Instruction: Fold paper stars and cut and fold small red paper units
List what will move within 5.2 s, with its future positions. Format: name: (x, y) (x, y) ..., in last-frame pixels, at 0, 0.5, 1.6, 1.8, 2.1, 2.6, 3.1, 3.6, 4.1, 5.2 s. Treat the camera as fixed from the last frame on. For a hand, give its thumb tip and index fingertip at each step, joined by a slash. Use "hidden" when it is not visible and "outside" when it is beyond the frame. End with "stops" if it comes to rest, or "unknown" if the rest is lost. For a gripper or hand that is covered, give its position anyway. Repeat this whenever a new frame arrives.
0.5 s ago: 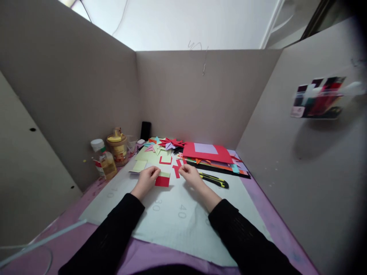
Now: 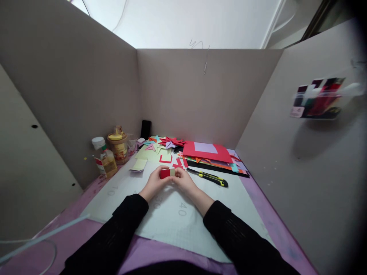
small red and pale yellow paper piece: (167, 173) (166, 177) (171, 167) (171, 167) (168, 171) (168, 176) (168, 177) (173, 170) (176, 168) (174, 171)
yellow and black utility knife: (211, 178) (211, 178) (211, 178) (211, 178) (211, 178) (207, 176) (199, 178) (204, 180) stops
left hand: (171, 177)/(169, 169) (168, 179)/(166, 175) (171, 174)/(165, 169) (171, 173)/(165, 168) (168, 177)/(162, 171) (165, 178)/(165, 174) (165, 182)/(166, 175) (170, 176)/(170, 177) (173, 174)/(166, 175) (178, 178)/(176, 179)
right hand: (170, 176)/(173, 175) (178, 180)/(170, 167) (174, 171)/(176, 175) (170, 173)/(173, 177) (188, 164)/(189, 169) (205, 177)/(203, 171) (192, 178)/(188, 172) (176, 178)/(176, 178) (180, 173)/(183, 177) (180, 176)/(182, 179)

